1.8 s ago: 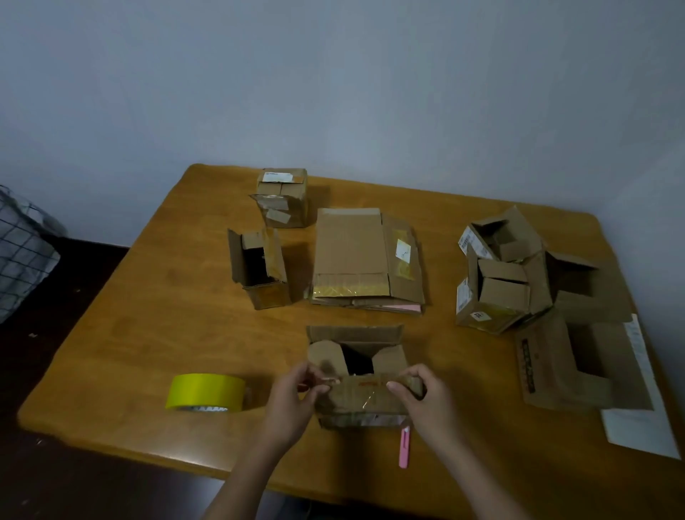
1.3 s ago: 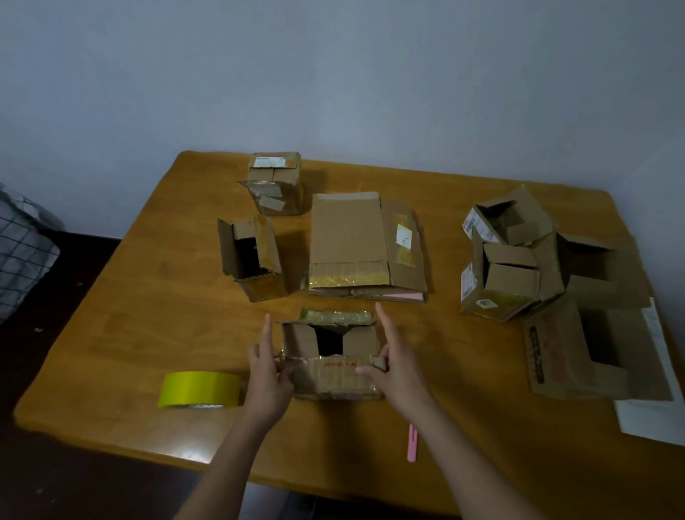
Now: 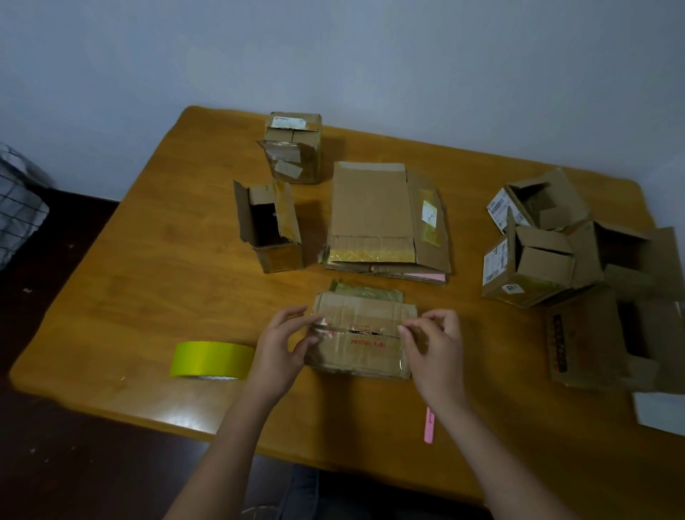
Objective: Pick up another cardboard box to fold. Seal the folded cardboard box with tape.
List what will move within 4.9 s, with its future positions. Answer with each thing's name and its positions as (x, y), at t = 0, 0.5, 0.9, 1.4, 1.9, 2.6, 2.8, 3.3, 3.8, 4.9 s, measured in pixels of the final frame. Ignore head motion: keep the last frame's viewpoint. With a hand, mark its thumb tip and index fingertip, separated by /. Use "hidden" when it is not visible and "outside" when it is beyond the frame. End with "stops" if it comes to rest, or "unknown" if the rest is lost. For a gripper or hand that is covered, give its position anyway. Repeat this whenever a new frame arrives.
yellow tape roll: (212, 360) (212, 360) (211, 360) (209, 360) (199, 365) (183, 350) (151, 314) (330, 301) (353, 318) (354, 313)
left hand: (312, 337)/(321, 314) (227, 373)/(219, 327) (209, 375)/(191, 325) (204, 379)/(191, 338) (178, 390)/(172, 349) (154, 381)/(146, 335) (112, 351)/(102, 299) (305, 312)/(312, 262) (334, 334)/(328, 280) (332, 330)/(333, 294)
right hand: (402, 328)/(405, 324) (253, 386)/(246, 357) (241, 378)/(255, 339) (243, 377)/(249, 341) (255, 369)/(250, 346) (259, 353)/(243, 337) (247, 314)/(226, 313) (405, 326)/(407, 331) (412, 336)/(414, 341) (425, 339)/(427, 350)

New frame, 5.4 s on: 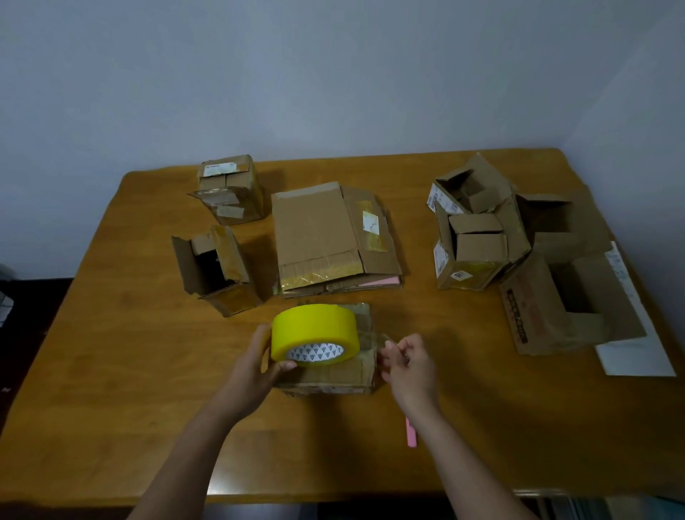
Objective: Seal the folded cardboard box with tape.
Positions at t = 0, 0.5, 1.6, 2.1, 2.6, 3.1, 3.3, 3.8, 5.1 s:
small worn cardboard box with red print: (334, 365) (334, 365) (333, 364) (330, 363) (331, 355) (327, 351) (325, 348) (317, 348) (316, 348)
yellow tape roll: (315, 335) (318, 332) (316, 338) (309, 341) (284, 347) (269, 346) (254, 349) (222, 373) (233, 384)
left hand: (293, 360)/(290, 324) (293, 362)/(288, 325) (294, 367)/(284, 331) (284, 369)/(276, 341) (262, 371)/(254, 341) (245, 371)/(238, 337) (231, 371)/(223, 337) (209, 391)/(195, 357) (217, 408)/(206, 378)
right hand: (390, 342)/(393, 351) (394, 335)/(394, 343) (374, 360)/(377, 326) (357, 382)/(364, 330) (368, 371)/(356, 321) (368, 422)/(349, 328) (381, 409)/(349, 340) (365, 372)/(345, 325) (370, 387)/(337, 327)

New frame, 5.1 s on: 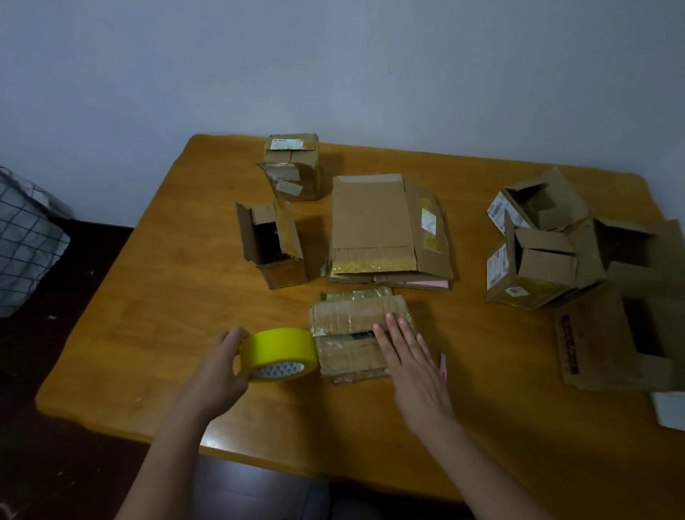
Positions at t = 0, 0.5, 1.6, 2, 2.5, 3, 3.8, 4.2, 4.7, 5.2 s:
small worn cardboard box with red print: (358, 336) (357, 333) (361, 331) (361, 330) (366, 328) (392, 317) (403, 305) (407, 304) stops
yellow tape roll: (278, 355) (285, 356) (290, 352) (291, 353) (288, 353) (306, 354) (311, 368) (321, 382) (323, 392) (322, 392)
pink utility knife: (443, 370) (443, 370) (443, 370) (443, 370) (443, 370) (443, 370) (443, 370) (443, 370) (443, 370) (454, 388)
left hand: (260, 374)/(254, 344) (310, 351)/(298, 303) (309, 353)/(310, 311) (308, 360)/(306, 327) (305, 363)/(296, 334) (318, 367)/(308, 343) (319, 355)/(326, 334) (336, 348)/(338, 345) (338, 345)/(337, 352) (335, 344)/(336, 353)
right hand: (406, 384)/(385, 320) (371, 371)/(380, 317) (380, 370)/(363, 318) (374, 364)/(353, 315) (348, 386)/(327, 333) (380, 367)/(352, 323) (375, 347)/(373, 309) (366, 337)/(375, 318) (444, 340)/(443, 329) (450, 387)/(456, 390)

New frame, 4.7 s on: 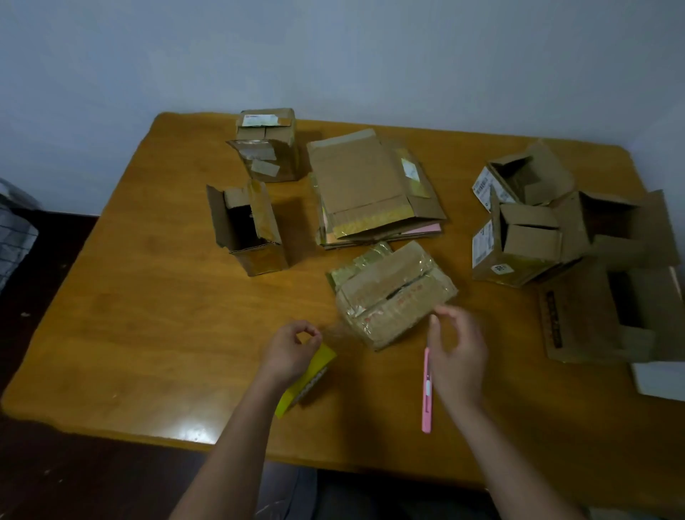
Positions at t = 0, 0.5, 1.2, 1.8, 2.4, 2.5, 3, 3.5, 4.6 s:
yellow tape roll: (306, 380) (305, 380) (303, 380) (304, 380) (299, 380) (297, 381) (299, 379) (283, 386) (175, 326)
pink utility knife: (427, 389) (440, 369) (369, 372) (385, 376) (386, 364) (395, 357) (440, 374) stops
left hand: (320, 332)/(319, 338) (317, 331)/(319, 339) (315, 334)/(314, 343) (314, 330)/(314, 342) (304, 326)/(306, 339) (304, 329)/(306, 341) (309, 327)/(311, 339) (303, 342)/(303, 351) (199, 343)/(210, 303)
right hand: (428, 322)/(428, 310) (436, 368)/(442, 370) (347, 360)/(345, 352) (366, 361)/(365, 357) (364, 353)/(363, 351) (375, 340)/(373, 335) (450, 380)/(441, 353) (315, 354)/(318, 351) (265, 311)/(268, 325)

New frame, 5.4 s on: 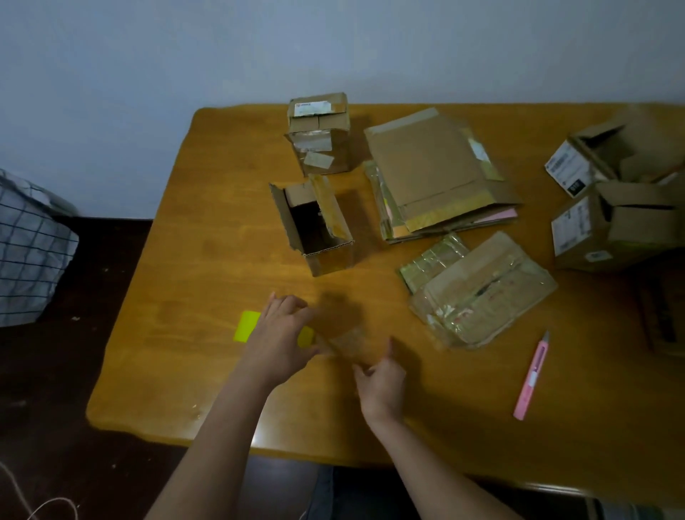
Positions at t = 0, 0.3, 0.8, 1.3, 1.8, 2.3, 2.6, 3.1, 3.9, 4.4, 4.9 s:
small worn cardboard box with red print: (481, 289) (481, 289) (470, 290) (467, 291) (454, 293) (445, 292) (442, 288) (448, 289) (466, 278) (473, 291) (539, 223)
left hand: (323, 345)/(322, 302) (384, 324)/(384, 294) (422, 326)/(444, 307) (450, 342)/(451, 313) (407, 304)/(418, 317) (413, 306)/(410, 283) (422, 280)/(414, 279) (406, 274)/(421, 287) (423, 287)/(414, 248) (438, 299)/(431, 272) (479, 201)/(475, 192)
right hand: (354, 363)/(388, 334) (419, 358)/(410, 351) (450, 338)/(464, 321) (451, 355)/(467, 327) (491, 261)/(511, 235) (500, 284)/(494, 275) (474, 272)/(489, 274) (510, 269)/(488, 294) (517, 302)/(531, 253) (507, 323)/(537, 247) (625, 209)/(615, 191)

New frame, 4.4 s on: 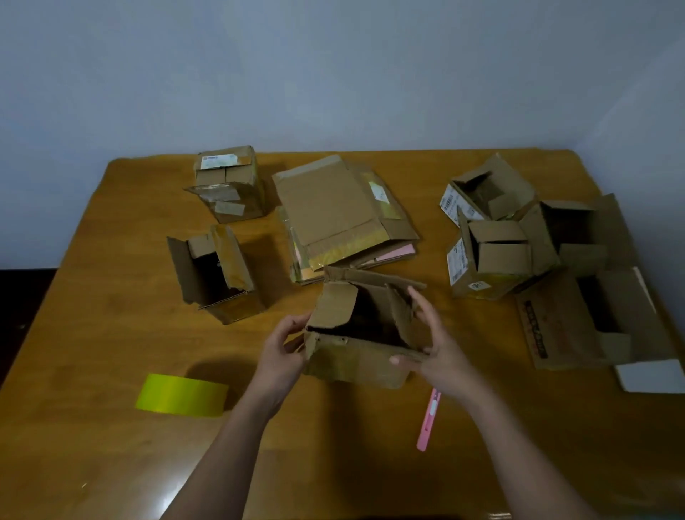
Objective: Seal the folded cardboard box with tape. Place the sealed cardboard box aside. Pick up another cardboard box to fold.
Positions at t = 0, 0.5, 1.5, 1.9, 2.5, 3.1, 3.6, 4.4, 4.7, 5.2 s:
small worn cardboard box with red print: (363, 330) (401, 267) (425, 141) (418, 165) stops
brown cardboard box with yellow tape strips and white label: (342, 210) (342, 210) (342, 210) (342, 210) (336, 204) (342, 252) (338, 305) (335, 327) (340, 331) (350, 342)
left hand: (325, 343)/(320, 317) (340, 253)/(345, 242) (360, 140)/(350, 140) (321, 191)/(307, 180) (302, 225)/(285, 215) (250, 227)/(281, 253) (288, 326)/(293, 306) (299, 343)/(272, 274) (305, 346)/(300, 303) (314, 358)/(313, 324)
right hand: (388, 360)/(406, 288) (447, 258)/(438, 242) (455, 143)/(444, 160) (431, 168)/(417, 174) (397, 204)/(397, 193) (399, 238)/(397, 231) (393, 308)/(388, 287) (368, 325)/(390, 267) (378, 333)/(384, 306) (378, 333)/(382, 313)

